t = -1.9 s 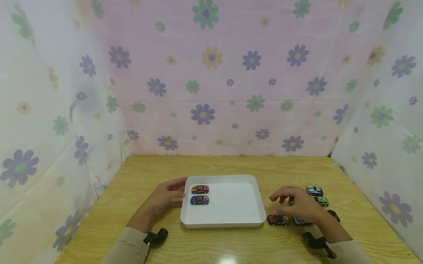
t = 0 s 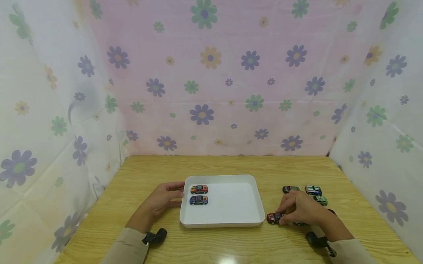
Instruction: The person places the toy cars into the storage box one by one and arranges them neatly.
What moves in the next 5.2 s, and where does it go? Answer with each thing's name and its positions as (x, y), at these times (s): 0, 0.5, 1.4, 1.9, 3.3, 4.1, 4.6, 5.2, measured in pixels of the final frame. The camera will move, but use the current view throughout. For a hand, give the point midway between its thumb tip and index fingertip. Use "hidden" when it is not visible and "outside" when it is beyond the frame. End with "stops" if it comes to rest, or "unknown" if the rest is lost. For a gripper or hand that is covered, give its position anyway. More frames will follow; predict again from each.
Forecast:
red and black toy car: (278, 218) (277, 216) (274, 207) (263, 203) (224, 201) (209, 204) (202, 206) (199, 209)
right hand: (273, 217) (273, 216) (270, 207) (259, 204) (220, 202) (204, 205) (197, 208) (194, 210)

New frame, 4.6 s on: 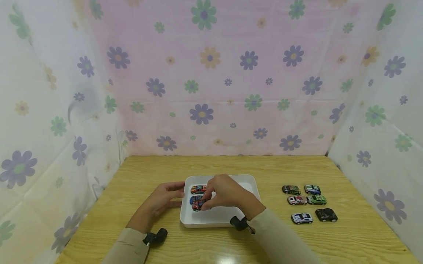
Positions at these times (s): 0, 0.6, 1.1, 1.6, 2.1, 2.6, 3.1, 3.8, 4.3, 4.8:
red and black toy car: (202, 205) (199, 208) (198, 212) stops
right hand: (198, 207) (195, 209) (195, 213) (194, 212) (194, 212) (194, 210) (209, 195) (249, 177) (271, 175) (282, 181)

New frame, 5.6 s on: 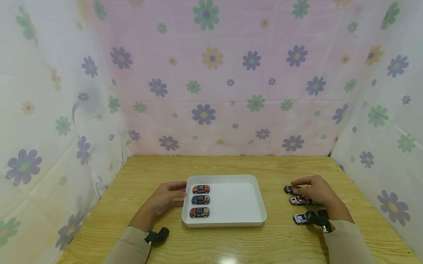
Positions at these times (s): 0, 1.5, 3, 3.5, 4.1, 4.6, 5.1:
dark green toy car: (293, 190) (290, 184) (257, 175) (245, 176) (234, 181) (228, 183) (223, 187)
right hand: (288, 187) (284, 183) (253, 175) (240, 176) (228, 181) (223, 183) (218, 186)

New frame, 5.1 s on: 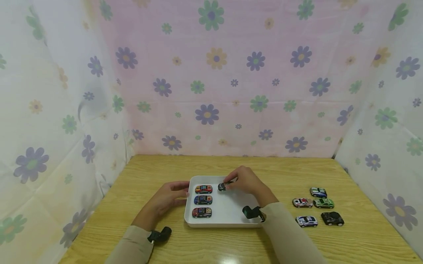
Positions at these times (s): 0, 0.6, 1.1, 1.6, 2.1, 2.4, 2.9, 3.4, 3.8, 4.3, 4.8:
right hand: (220, 186) (219, 187) (218, 188) (218, 188) (219, 187) (221, 184) (228, 182) (240, 182) (252, 182) (269, 187) (286, 189)

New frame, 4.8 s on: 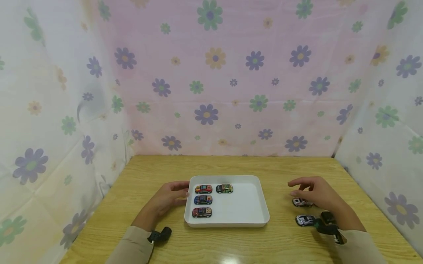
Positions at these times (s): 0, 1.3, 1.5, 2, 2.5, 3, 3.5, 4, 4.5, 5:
white and red toy car: (303, 202) (302, 202) (302, 202) (302, 202) (302, 202) (302, 201) (302, 201) (302, 200) (301, 196) (297, 192)
right hand: (286, 188) (296, 197) (296, 198) (296, 200) (295, 201) (296, 201) (296, 200) (296, 199) (295, 195) (291, 190)

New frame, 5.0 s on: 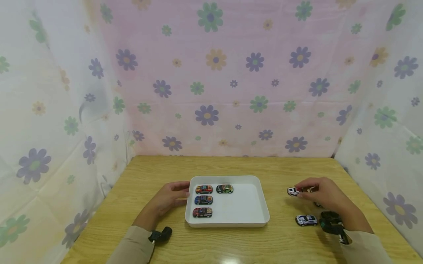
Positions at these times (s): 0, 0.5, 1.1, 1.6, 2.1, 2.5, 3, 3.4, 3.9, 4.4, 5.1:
white and red toy car: (297, 192) (288, 189) (276, 185) (265, 183) (255, 183) (248, 185) (242, 187) (234, 190) (230, 194) (227, 197) (225, 201)
right hand: (291, 191) (283, 188) (270, 185) (260, 183) (250, 183) (243, 184) (236, 186) (229, 190) (225, 194) (223, 197) (221, 200)

